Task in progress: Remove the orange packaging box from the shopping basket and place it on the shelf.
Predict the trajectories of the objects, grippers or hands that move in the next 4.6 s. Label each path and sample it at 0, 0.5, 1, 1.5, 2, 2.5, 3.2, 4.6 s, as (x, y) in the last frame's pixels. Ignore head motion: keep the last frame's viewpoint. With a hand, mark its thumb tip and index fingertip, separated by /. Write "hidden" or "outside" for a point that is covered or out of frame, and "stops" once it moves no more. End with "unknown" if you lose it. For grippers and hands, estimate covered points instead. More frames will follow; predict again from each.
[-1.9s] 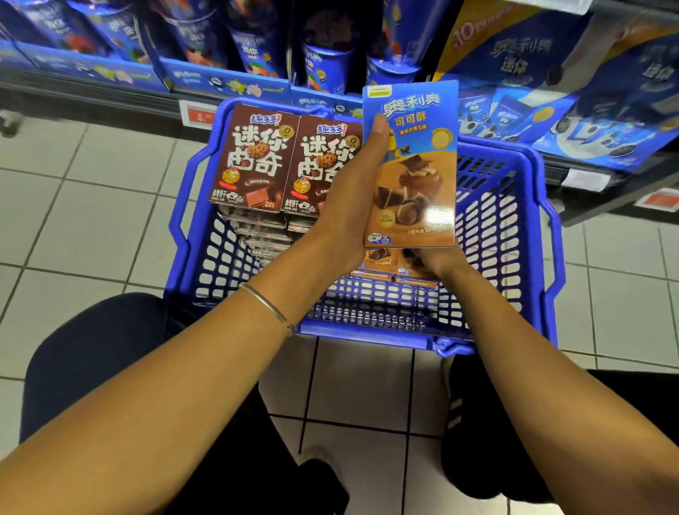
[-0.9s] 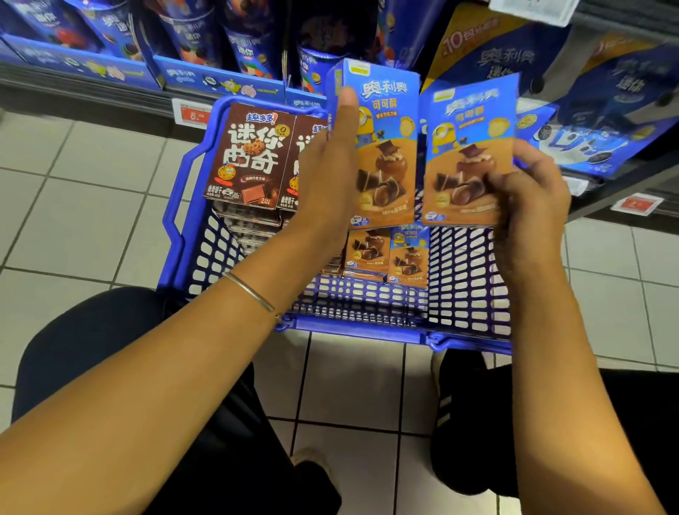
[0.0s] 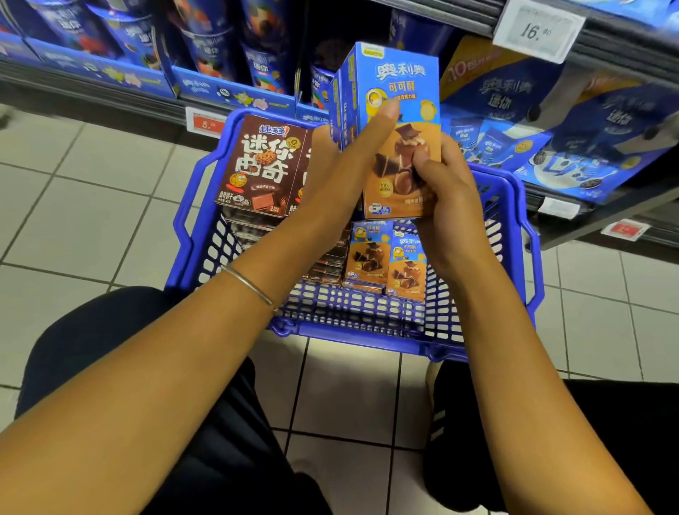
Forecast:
orange and blue Oreo box: (338, 111) (337, 109) (338, 104) (329, 97) (320, 95) (372, 211) (378, 218) (364, 214)
orange and blue Oreo box: (398, 132) (396, 127) (396, 128) (388, 129) (346, 116) (376, 193) (381, 203) (367, 199)
orange and blue Oreo box: (368, 254) (368, 253) (374, 245) (480, 156) (408, 103) (386, 89) (392, 102) (374, 97)
orange and blue Oreo box: (407, 265) (407, 265) (407, 265) (407, 265) (407, 265) (407, 265) (407, 267) (442, 167)
left hand: (387, 105)/(386, 134) (395, 98)/(374, 126) (394, 99)/(376, 126) (390, 79)/(353, 109) (356, 69)/(360, 112) (318, 99)/(375, 117) (323, 112)/(383, 125) (312, 110)/(366, 125)
right hand: (417, 154)/(403, 142) (367, 261)/(376, 271) (383, 252)/(385, 252) (483, 173)/(462, 177) (427, 128)/(407, 136) (456, 74)/(393, 109) (397, 270)/(401, 281) (456, 175)/(446, 172)

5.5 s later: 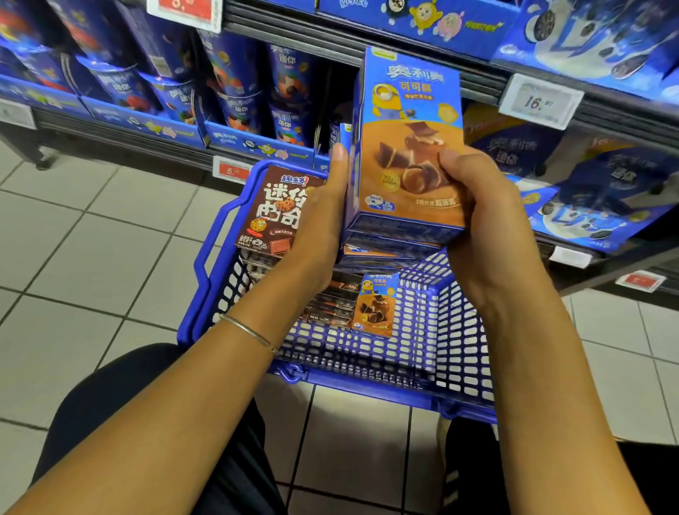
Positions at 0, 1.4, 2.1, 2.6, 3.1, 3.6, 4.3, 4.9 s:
orange and blue Oreo box: (377, 263) (361, 275) (360, 270) (349, 271) (428, 210) hidden hidden hidden
orange and blue Oreo box: (384, 251) (368, 263) (367, 256) (351, 259) (431, 195) hidden hidden hidden
orange and blue Oreo box: (388, 238) (376, 246) (372, 243) (359, 247) (437, 181) hidden hidden hidden
orange and blue Oreo box: (411, 147) (387, 152) (389, 145) (376, 170) (455, 88) hidden hidden hidden
orange and blue Oreo box: (376, 304) (375, 306) (505, 155) (457, 98) outside hidden hidden hidden
left hand: (338, 160)/(390, 184) (329, 179)/(372, 198) (323, 173)/(366, 195) (313, 165)/(360, 181) (390, 97)/(440, 108) unknown
right hand: (438, 162)/(427, 156) (376, 313)/(385, 315) (532, 159)/(502, 138) (462, 118)/(439, 131) (551, 7)/(498, 28) unknown

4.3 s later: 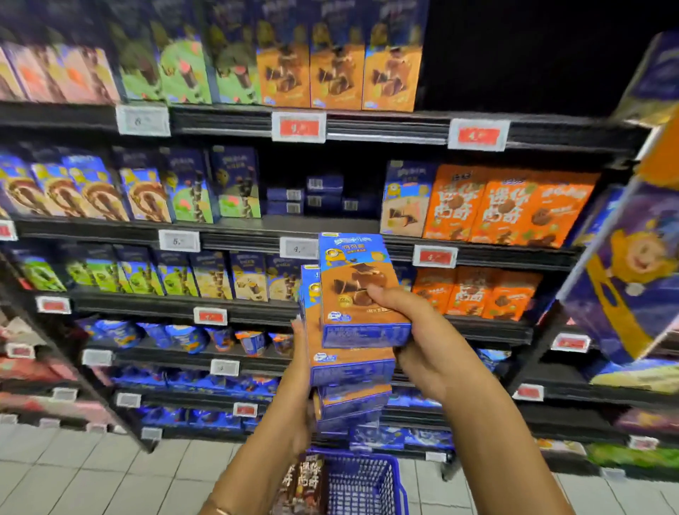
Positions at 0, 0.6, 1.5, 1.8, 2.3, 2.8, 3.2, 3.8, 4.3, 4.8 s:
orange and blue Oreo box: (348, 420) (398, 302) (317, 273) (294, 272) (279, 278) (274, 279) (274, 277) (278, 278) (282, 274) (287, 265)
orange and blue Oreo box: (351, 399) (400, 286) (320, 254) (299, 254) (284, 261) (280, 261) (279, 259) (283, 261) (289, 257) (293, 248)
orange and blue Oreo box: (351, 385) (405, 267) (318, 229) (296, 229) (281, 236) (276, 236) (274, 236) (278, 238) (285, 200) (287, 191)
orange and blue Oreo box: (348, 334) (392, 228) (311, 183) (297, 182) (283, 188) (279, 187) (272, 185) (273, 181) (335, 55) (346, 47)
orange and blue Oreo box: (361, 289) (423, 166) (331, 48) (291, 34) (285, 49) (276, 44) stops
left hand: (300, 330)/(350, 338) (352, 231)/(398, 240) (294, 207)/(324, 229) (277, 203)/(305, 228) (270, 211)/(292, 237) (264, 209)/(288, 234) (257, 203)/(287, 228) (252, 193)/(298, 223) (253, 189)/(302, 224) (256, 179)/(304, 213)
right hand: (359, 300)/(353, 295) (430, 164)/(409, 176) (335, 81)/(339, 62) (299, 59)/(318, 39) (292, 65)/(313, 56) (288, 61)/(315, 54) (265, 151)/(299, 179) (275, 159)/(285, 170) (349, 48)/(364, 43) (356, 41)/(377, 25)

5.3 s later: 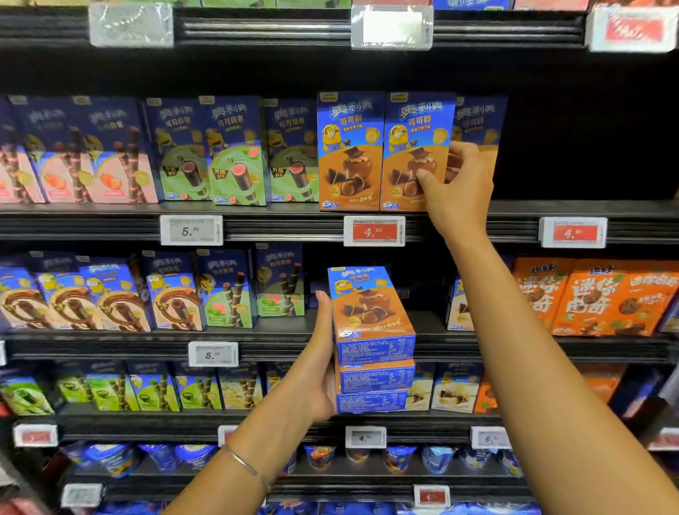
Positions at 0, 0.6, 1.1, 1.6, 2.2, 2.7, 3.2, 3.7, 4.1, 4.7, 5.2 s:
orange and blue Oreo box: (372, 400) (375, 404) (377, 406) (382, 400) (414, 403) (442, 352) (425, 224) (333, 157) (344, 156) (351, 156) (359, 154)
orange and blue Oreo box: (376, 376) (378, 380) (373, 373) (375, 338) (407, 332) (451, 335) (435, 220) (492, 160) (472, 155) (463, 160) (460, 160)
orange and blue Oreo box: (370, 310) (371, 312) (382, 314) (412, 256) (498, 149) (486, 153) (530, 119) stops
left hand: (324, 294)/(380, 329) (325, 295)/(382, 324) (346, 307)/(383, 329) (359, 306)/(387, 322) (394, 305)/(411, 318) (466, 314)/(453, 314) (444, 187)/(388, 193) (348, 146)/(341, 143) (358, 144)/(349, 140) (364, 140)/(350, 141) (374, 137)/(356, 142)
right hand: (420, 166)/(447, 145) (387, 260)/(401, 274) (380, 297)/(395, 311) (428, 248)/(428, 232) (503, 152)/(526, 139) (492, 160)/(521, 147) (445, 220)/(437, 203) (501, 162)/(493, 155) (481, 156)/(483, 149) (478, 154)/(471, 158) (473, 148)/(464, 155)

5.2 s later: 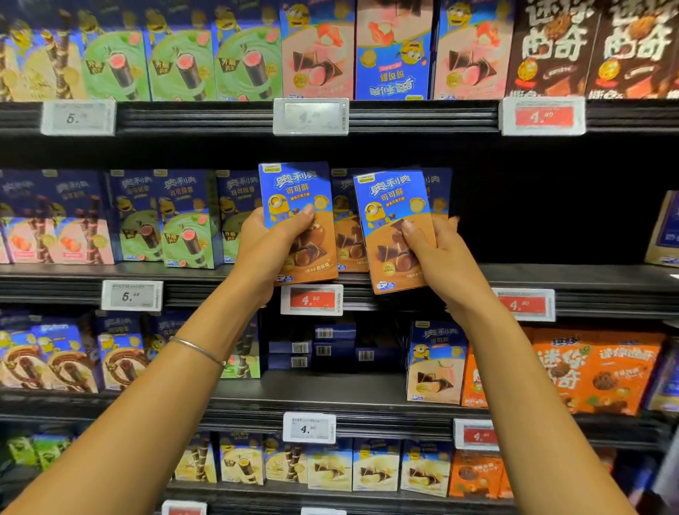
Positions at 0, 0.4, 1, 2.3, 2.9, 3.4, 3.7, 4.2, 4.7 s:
orange and blue Oreo box: (299, 223) (302, 224) (295, 224) (326, 225) stops
orange and blue Oreo box: (396, 230) (408, 226) (411, 233) (434, 219) (408, 226) (398, 224) stops
left hand: (309, 209)/(299, 211) (313, 213)/(299, 211) (313, 207)/(284, 208) (323, 220)/(298, 209) (334, 240)/(266, 200) (340, 238)/(287, 212) (340, 238)/(285, 214) (338, 237)/(264, 210) (315, 223)/(250, 202)
right hand: (405, 220)/(402, 225) (418, 220)/(414, 218) (421, 225)/(418, 225) (445, 219)/(456, 206) (407, 244)/(453, 212) (394, 245)/(432, 221) (391, 244)/(435, 222) (389, 244)/(432, 222) (417, 245)/(446, 221)

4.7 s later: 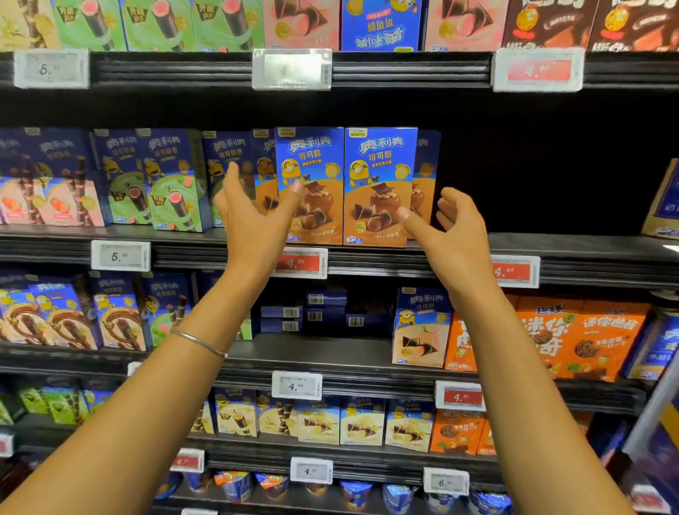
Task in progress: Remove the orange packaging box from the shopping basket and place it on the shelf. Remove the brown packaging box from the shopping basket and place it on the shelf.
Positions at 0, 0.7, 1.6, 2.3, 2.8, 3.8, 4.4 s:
left hand: (299, 186)/(234, 164) outside/(273, 504) outside outside outside outside outside
right hand: (401, 209)/(432, 186) (383, 476)/(381, 468) outside outside outside outside outside

